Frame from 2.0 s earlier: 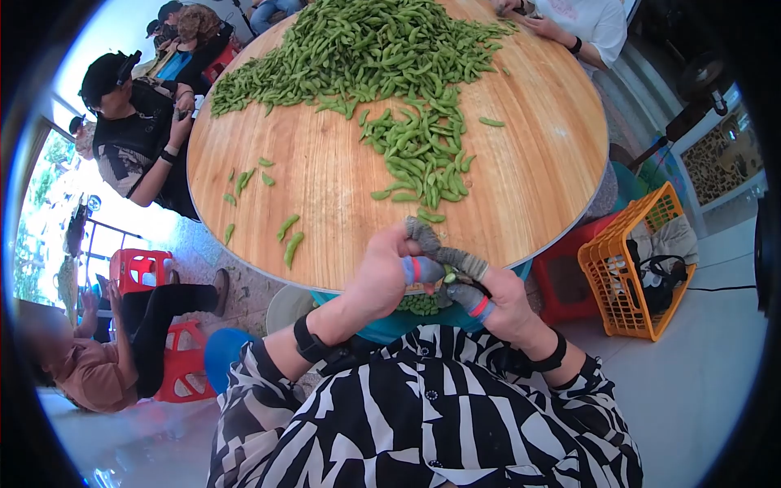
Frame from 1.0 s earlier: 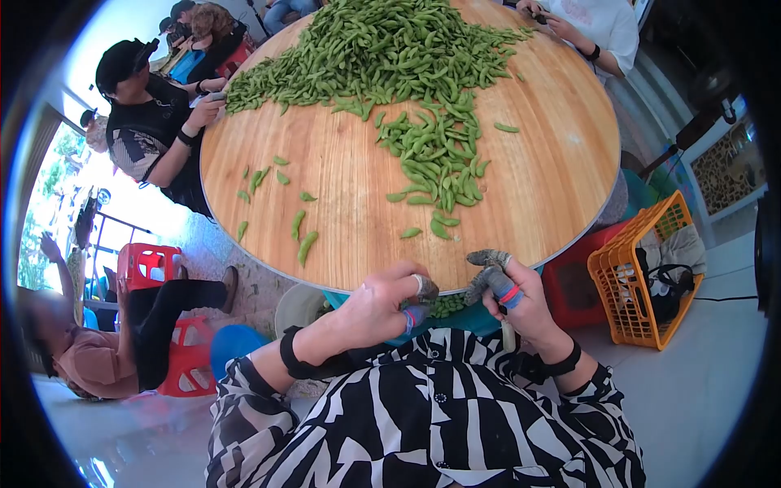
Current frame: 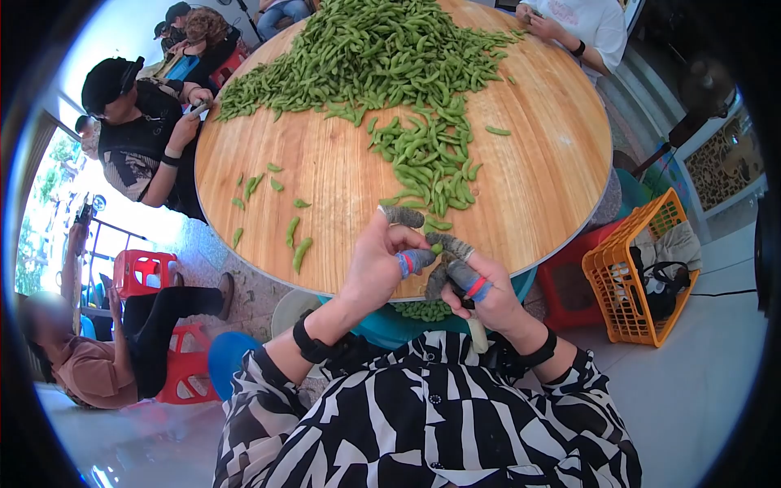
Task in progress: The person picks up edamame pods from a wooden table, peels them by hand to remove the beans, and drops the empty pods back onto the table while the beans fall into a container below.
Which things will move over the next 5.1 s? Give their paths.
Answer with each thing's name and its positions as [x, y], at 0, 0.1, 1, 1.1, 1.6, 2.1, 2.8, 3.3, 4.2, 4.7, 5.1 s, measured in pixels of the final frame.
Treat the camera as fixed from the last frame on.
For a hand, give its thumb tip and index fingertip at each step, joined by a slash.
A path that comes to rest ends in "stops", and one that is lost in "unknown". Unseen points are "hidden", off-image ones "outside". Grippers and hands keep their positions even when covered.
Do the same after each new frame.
small knife with pale handle: [475, 325] [476, 326] [493, 326] [495, 326] [504, 326] [483, 326] [497, 324] [495, 324] [491, 324] [478, 325] [482, 325]
green edamame pod: [436, 249] [436, 249] [347, 209] [338, 206] [299, 189] stops
green edamame pod: [433, 234] [433, 234] [433, 234] [433, 234] [439, 243] [446, 252] [448, 264] [453, 281] [285, 231] stops
green edamame pod: [438, 223] [438, 223] [438, 223] [438, 223] [438, 223] [438, 223] [438, 223] [438, 223] [444, 239] [445, 244] [446, 248]
left hand: [428, 256]/[417, 222] [428, 255]/[416, 219] [399, 274]/[407, 252] [359, 243]/[369, 224] [417, 238]/[426, 221] [438, 262]/[430, 222] [434, 261]/[432, 231] [442, 282]/[446, 253] [431, 253]/[431, 236] [437, 258]/[435, 235] [440, 258]/[435, 236]
right hand: [455, 267]/[435, 243] [456, 268]/[435, 243] [461, 299]/[456, 277] [466, 301]/[460, 281] [485, 268]/[468, 254] [463, 268]/[443, 243] [467, 280]/[446, 255] [459, 298]/[455, 266] [478, 258]/[459, 244] [462, 264]/[441, 244] [465, 268]/[444, 242]

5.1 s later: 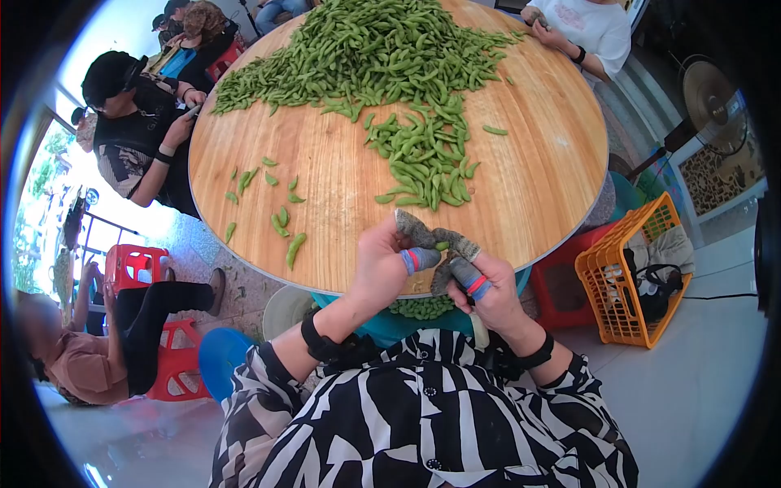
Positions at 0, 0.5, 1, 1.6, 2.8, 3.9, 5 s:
small knife with pale handle: [477, 323] [487, 329] [496, 333] [485, 339] hidden [542, 318] [491, 314]
green edamame pod: [442, 245] [450, 284] [455, 281] [421, 262] [437, 281] [402, 355] hidden
left hand: [436, 256]/[431, 233] [438, 272]/[441, 251] [440, 294]/[446, 260] [420, 274]/[423, 258] [424, 275]/[431, 269] [387, 352]/[387, 341] [374, 213]/[368, 203]
right hand: [461, 266]/[440, 239] [457, 307]/[450, 272] [463, 286]/[461, 264] [451, 285]/[444, 281] [453, 298]/[434, 274] [476, 330]/[476, 319] [481, 227]/[451, 232]

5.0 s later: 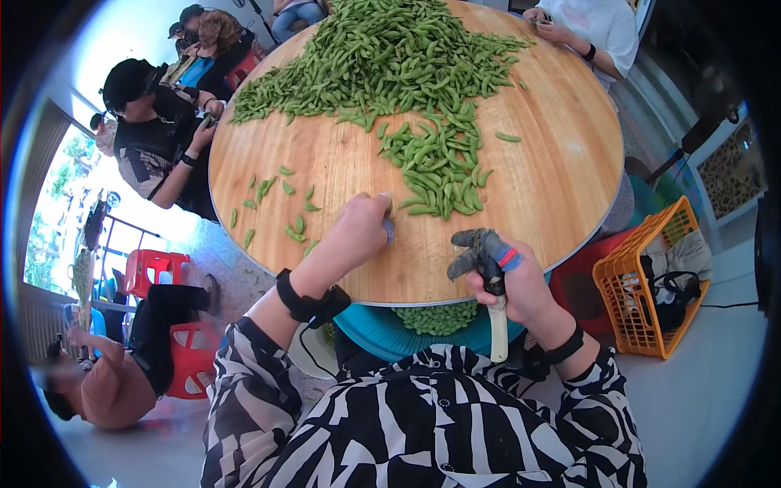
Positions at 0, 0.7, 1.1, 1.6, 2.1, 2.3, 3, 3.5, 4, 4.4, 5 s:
small knife with pale handle: [498, 323] [475, 331] [478, 329] [480, 333] hidden hidden hidden hidden [500, 332] [513, 335] [502, 330]
green edamame pod: hidden [433, 255] [437, 258] [439, 249] [437, 269] [448, 281] hidden hidden hidden hidden hidden
bunch of empty edamame pods: [267, 195] [267, 195] [267, 195] [267, 195] [267, 195] [267, 195] [254, 198] [239, 201] hidden hidden hidden
handful of edamame pods: [426, 157] [426, 157] [426, 157] [426, 157] [426, 157] [426, 157] [426, 157] [426, 157] [426, 157] [420, 185] [407, 181]
left hand: [386, 221]/[381, 212] [426, 245]/[428, 227] [430, 267]/[430, 248] [429, 256]/[422, 227] [421, 255]/[426, 235] [441, 279]/[447, 257] [252, 253]/[250, 238] [249, 195]/[246, 188] [341, 187]/[346, 170] [403, 177]/[417, 168] [447, 157]/[436, 149]
right hand: [489, 236]/[459, 241] [445, 263]/[435, 265] [457, 253]/[442, 251] [460, 262]/[436, 247] [450, 284]/[436, 256] [454, 298]/[446, 273] [467, 309]/[460, 286] [465, 306]/[457, 288] [472, 278]/[456, 264] [489, 278]/[476, 264] [497, 263]/[474, 255]

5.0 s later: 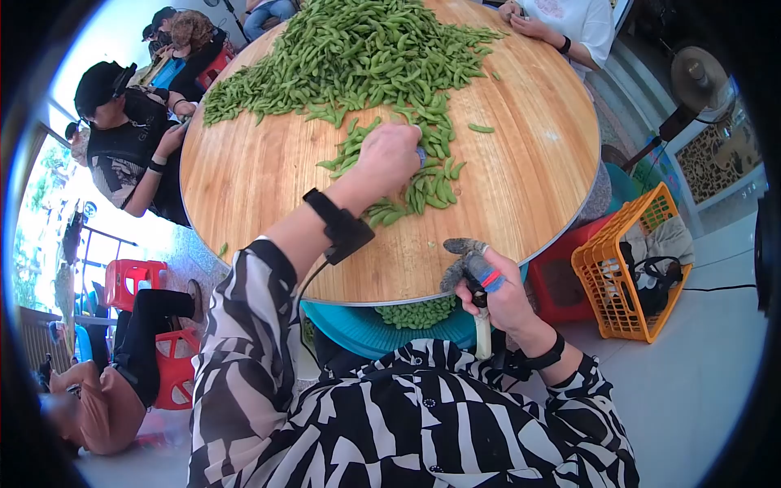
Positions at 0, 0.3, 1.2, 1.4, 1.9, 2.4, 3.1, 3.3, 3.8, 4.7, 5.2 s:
small knife with pale handle: [482, 325] [468, 320] [477, 337] [462, 340] [465, 338] [466, 348] [456, 349] [451, 348] hidden hidden [459, 345]
green edamame pod: hidden [418, 237] [432, 251] [434, 254] [428, 256] [427, 276] [413, 259] [422, 255] [418, 274] [396, 310] hidden
handful of edamame pods: [378, 177] [360, 171] stops
left hand: [418, 151]/[407, 143] [399, 214]/[397, 202] [423, 264]/[419, 252] [422, 262]/[419, 253] [420, 271]/[418, 254] [398, 271]/[407, 269] [412, 280]/[415, 257] [402, 265]/[400, 264] [414, 294]/[417, 288] [379, 332]/[378, 316] [357, 209]/[358, 192]
right hand: [473, 257]/[449, 250] [462, 243]/[440, 226] [461, 266]/[439, 259] [451, 268]/[426, 260] [448, 274]/[424, 252] [453, 278]/[418, 274] [443, 257]/[414, 270] [444, 251]/[411, 256] [424, 284]/[421, 261] [420, 305]/[415, 292] [444, 268]/[428, 276]

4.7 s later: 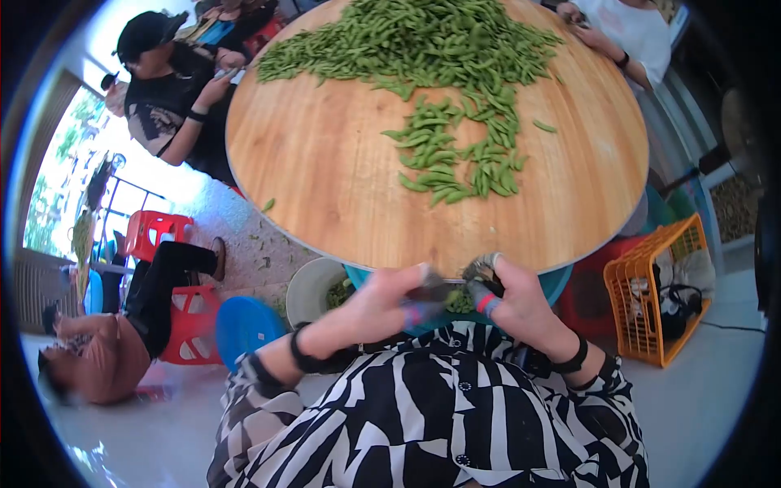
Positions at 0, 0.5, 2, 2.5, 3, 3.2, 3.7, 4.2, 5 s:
small knife with pale handle: hidden [510, 334] [516, 325] [517, 334] [511, 318] [519, 314] hidden hidden hidden
green edamame pod: [439, 195] [439, 195] [489, 229] [483, 234] [481, 234] [486, 242] [486, 289] [470, 306] hidden
left hand: [435, 310]/[436, 293] [426, 183]/[430, 166] [464, 222]/[469, 220] [461, 249]/[472, 224] [466, 234]/[460, 246] [473, 244]/[470, 250] [473, 300]/[466, 294] [445, 319]/[461, 303] [426, 347]/[464, 345]
right hand: [477, 288]/[474, 275] [508, 255]/[490, 260] [511, 248]/[487, 224] [516, 234]/[486, 245] [495, 244]/[488, 235] [479, 252]/[486, 227] [491, 294]/[500, 282] [487, 306]/[500, 297] [496, 317]/[493, 305]

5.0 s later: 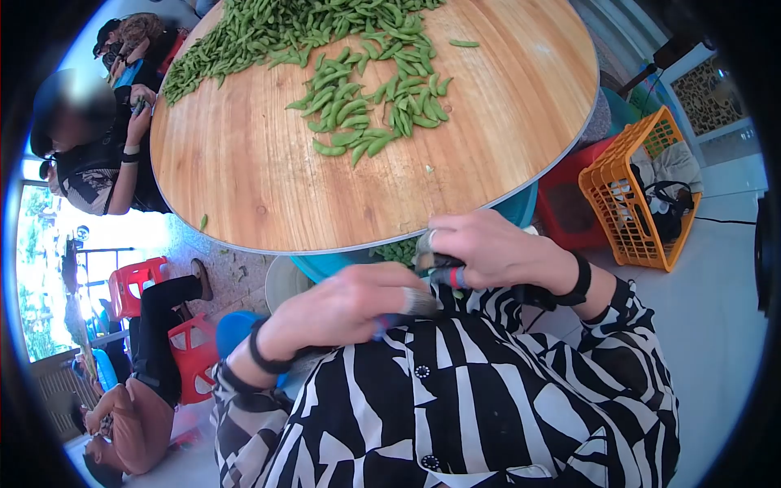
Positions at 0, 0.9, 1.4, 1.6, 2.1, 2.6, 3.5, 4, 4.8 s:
small knife with pale handle: hidden [493, 265] [456, 269] [455, 271] [458, 270] [468, 277] [461, 257] [468, 269] hidden
green edamame pod: [328, 149] [362, 162] [383, 171] [393, 173] [396, 171] [405, 185] hidden hidden hidden
left hand: [383, 320]/[422, 307] [314, 170]/[328, 144] [366, 192]/[366, 173] [376, 191]/[376, 176] [380, 194]/[380, 169] [385, 211]/[393, 189] [399, 243]/[408, 248] [399, 244]/[404, 266] [394, 267]/[391, 257]
right hand: [458, 262]/[450, 250] [459, 194]/[433, 187] [415, 187]/[386, 171] [423, 187]/[389, 171] [419, 192]/[386, 172] [433, 196]/[397, 191] [407, 227]/[410, 214] [416, 246]/[414, 226] [425, 257]/[414, 238]

